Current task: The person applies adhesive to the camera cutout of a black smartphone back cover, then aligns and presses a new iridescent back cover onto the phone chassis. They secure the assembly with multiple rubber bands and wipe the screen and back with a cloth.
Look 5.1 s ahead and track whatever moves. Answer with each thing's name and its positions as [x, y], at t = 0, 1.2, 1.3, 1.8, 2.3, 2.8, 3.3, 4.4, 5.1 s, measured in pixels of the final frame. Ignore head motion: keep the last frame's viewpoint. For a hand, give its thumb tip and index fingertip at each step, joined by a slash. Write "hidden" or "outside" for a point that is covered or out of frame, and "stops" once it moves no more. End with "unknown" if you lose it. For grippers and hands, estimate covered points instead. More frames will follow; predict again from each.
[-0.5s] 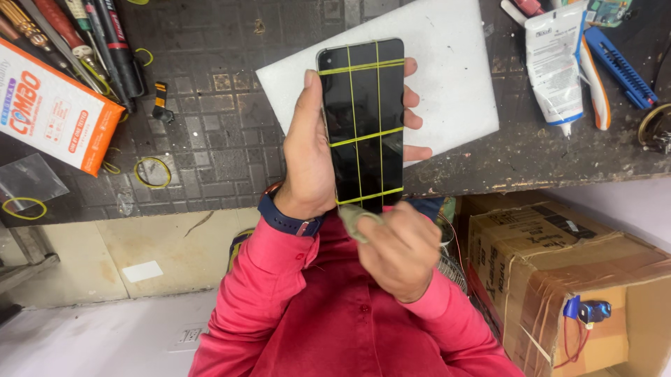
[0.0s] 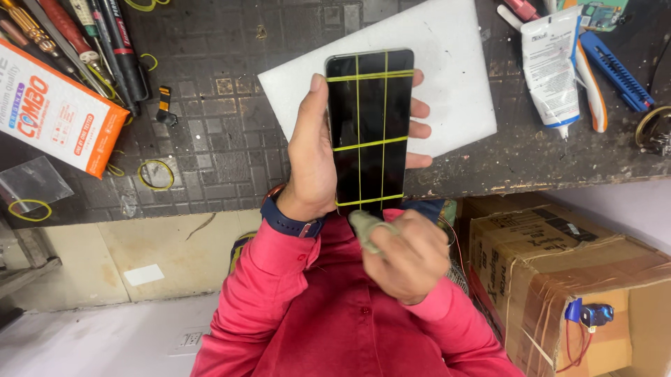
smartphone wrapped in yellow rubber bands: [370, 128] [383, 138] [379, 139] [379, 136] [369, 145] [373, 144] [380, 135] [361, 123] [363, 134]
crumpled grey-green cloth: [369, 229] [402, 116] [390, 146] [385, 153] [478, 173] [451, 176] [436, 144] [453, 174] [420, 187]
left hand: [311, 75]/[408, 72] [341, 84]/[387, 75] [338, 85]/[391, 79] [329, 80]/[385, 73] [316, 66]/[404, 98] [316, 69]/[361, 57] [329, 75]/[406, 85] [293, 66]/[395, 81] [294, 74]/[393, 82]
right hand: [367, 220]/[373, 226] [386, 124]/[387, 111] [378, 153]/[382, 147] [371, 156]/[381, 159] [488, 175]/[478, 168] [448, 184]/[447, 174] [423, 138]/[431, 137] [447, 170]/[449, 168] [400, 172]/[416, 178]

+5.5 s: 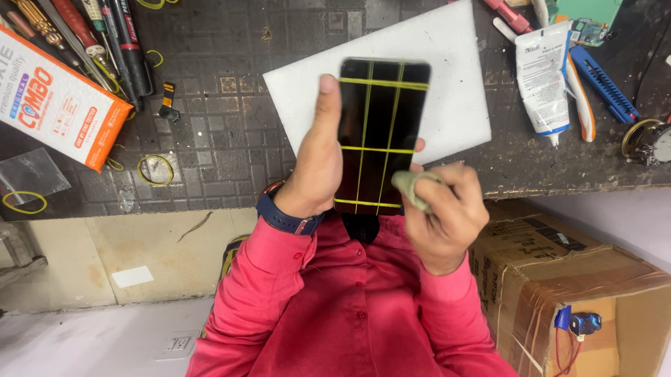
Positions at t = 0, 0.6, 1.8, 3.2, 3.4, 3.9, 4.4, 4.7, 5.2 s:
smartphone wrapped in yellow rubber bands: [377, 136] [370, 134] [378, 142] [360, 133] [358, 132] [369, 121] [371, 122] [370, 124] [398, 143]
crumpled grey-green cloth: [414, 187] [428, 192] [459, 152] [452, 164] [454, 164] [431, 202] [445, 194] [443, 200] [452, 172]
left hand: [317, 79]/[400, 88] [307, 73]/[398, 91] [341, 80]/[405, 95] [333, 108]/[389, 109] [326, 105]/[391, 102] [327, 113]/[410, 56] [324, 111]/[409, 63] [328, 115]/[411, 70] [370, 124]/[448, 97]
right hand: [402, 174]/[411, 177] [418, 187]/[424, 189] [452, 142]/[459, 142] [445, 157]/[456, 152] [447, 153]/[459, 151] [423, 192]/[430, 190] [435, 189]/[436, 189] [430, 194]/[436, 192] [439, 163]/[445, 162]

